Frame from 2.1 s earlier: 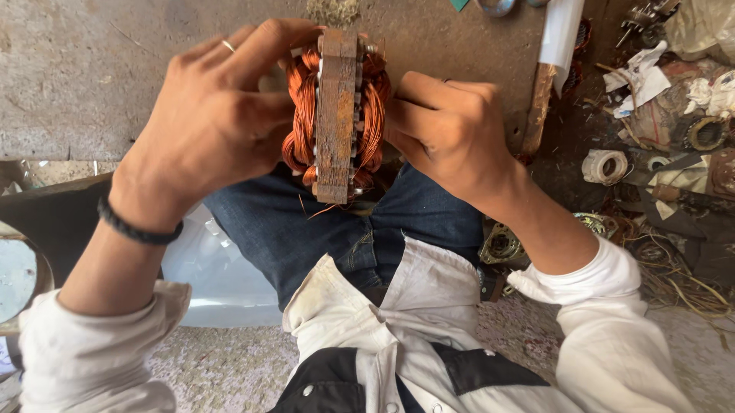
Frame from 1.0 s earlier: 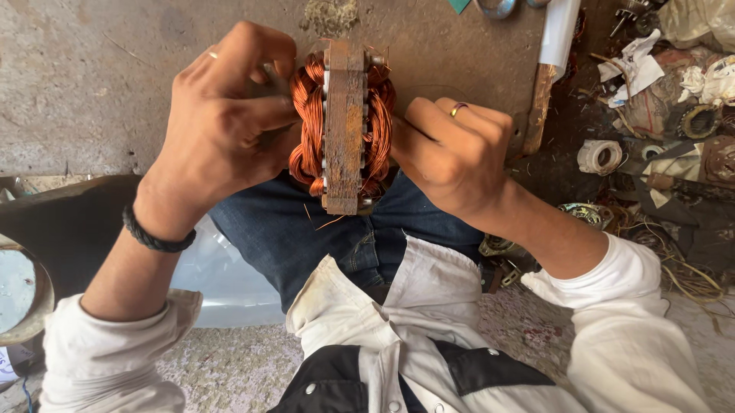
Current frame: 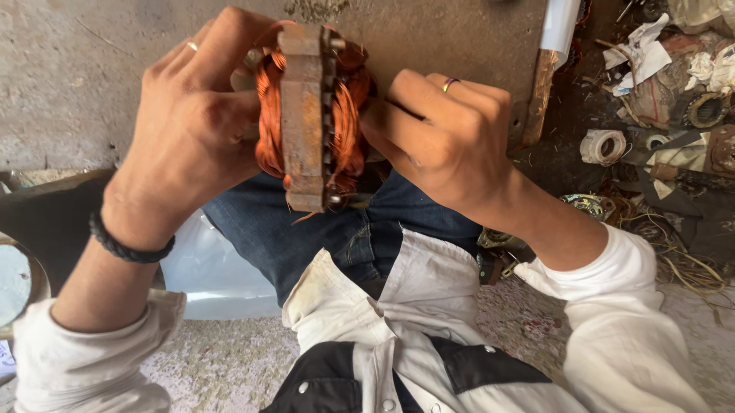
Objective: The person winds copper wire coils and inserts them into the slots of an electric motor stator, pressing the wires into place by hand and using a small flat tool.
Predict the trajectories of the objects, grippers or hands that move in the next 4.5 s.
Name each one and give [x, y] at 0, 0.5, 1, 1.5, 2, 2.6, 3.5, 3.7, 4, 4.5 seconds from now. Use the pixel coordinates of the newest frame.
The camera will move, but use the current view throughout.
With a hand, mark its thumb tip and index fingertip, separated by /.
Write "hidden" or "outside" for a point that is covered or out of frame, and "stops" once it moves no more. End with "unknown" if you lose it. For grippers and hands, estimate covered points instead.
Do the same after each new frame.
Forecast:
motor stator with copper coils: [308, 117] [329, 115] [331, 108] [328, 119] [331, 114] [338, 118] [336, 123] [321, 122] [311, 119] [335, 120]
left hand: [298, 130]/[298, 96] [275, 121]/[268, 128] [277, 133]/[269, 120] [274, 132]/[267, 123] [296, 121]/[287, 108] [295, 110]/[306, 103] [296, 106]/[296, 104] [308, 125]/[291, 104] [290, 139]/[284, 123] [282, 121]/[283, 117]
right hand: [368, 119]/[384, 120] [394, 125]/[392, 126] [403, 115]/[397, 95] [384, 125]/[384, 124] [376, 117]/[396, 122] [379, 110]/[404, 122] [380, 110]/[398, 128] [373, 126]/[382, 126] [363, 117]/[384, 126] [375, 124]/[391, 129]

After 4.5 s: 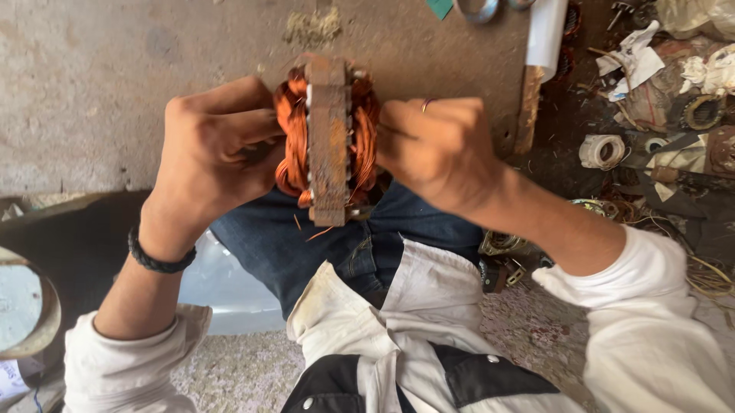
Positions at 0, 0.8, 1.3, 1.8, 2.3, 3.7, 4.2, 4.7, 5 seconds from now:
motor stator with copper coils: [328, 140] [329, 134] [319, 139] [321, 135] [321, 132] [314, 126] [314, 129] [320, 134] [321, 140]
left hand: [278, 143]/[279, 140] [317, 205]/[295, 167] [310, 205]/[288, 143] [331, 187]/[303, 140] [345, 210]/[297, 142] [342, 200]/[291, 139] [340, 206]/[293, 136] [337, 194]/[293, 142] [334, 197]/[294, 144]
right hand: [368, 141]/[383, 146] [383, 168]/[414, 174] [602, 307]/[540, 311] outside [455, 144]/[456, 148] [361, 137]/[374, 144] [360, 140]/[369, 145] [362, 140]/[377, 149] [366, 142]/[375, 148]

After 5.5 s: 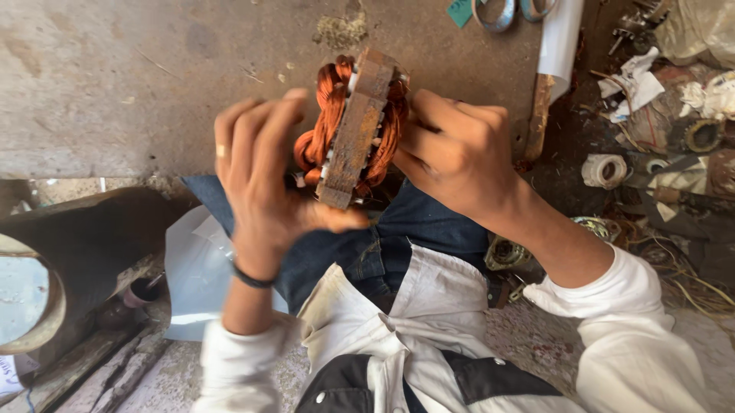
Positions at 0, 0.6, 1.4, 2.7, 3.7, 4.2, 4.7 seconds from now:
motor stator with copper coils: [356, 126] [337, 120] [327, 96] [348, 78] [366, 72] [376, 72] [372, 67]
left hand: [372, 224]/[296, 107] [328, 171]/[270, 80] [291, 150]/[262, 51] [378, 78]/[360, 46] [406, 29]/[374, 6] [417, 15]/[403, 7] unknown
right hand: [388, 142]/[406, 144] [367, 140]/[374, 139] [357, 131]/[354, 122] [396, 145]/[410, 131] [356, 145]/[356, 132] [387, 112]/[370, 115] [377, 116]/[362, 106]

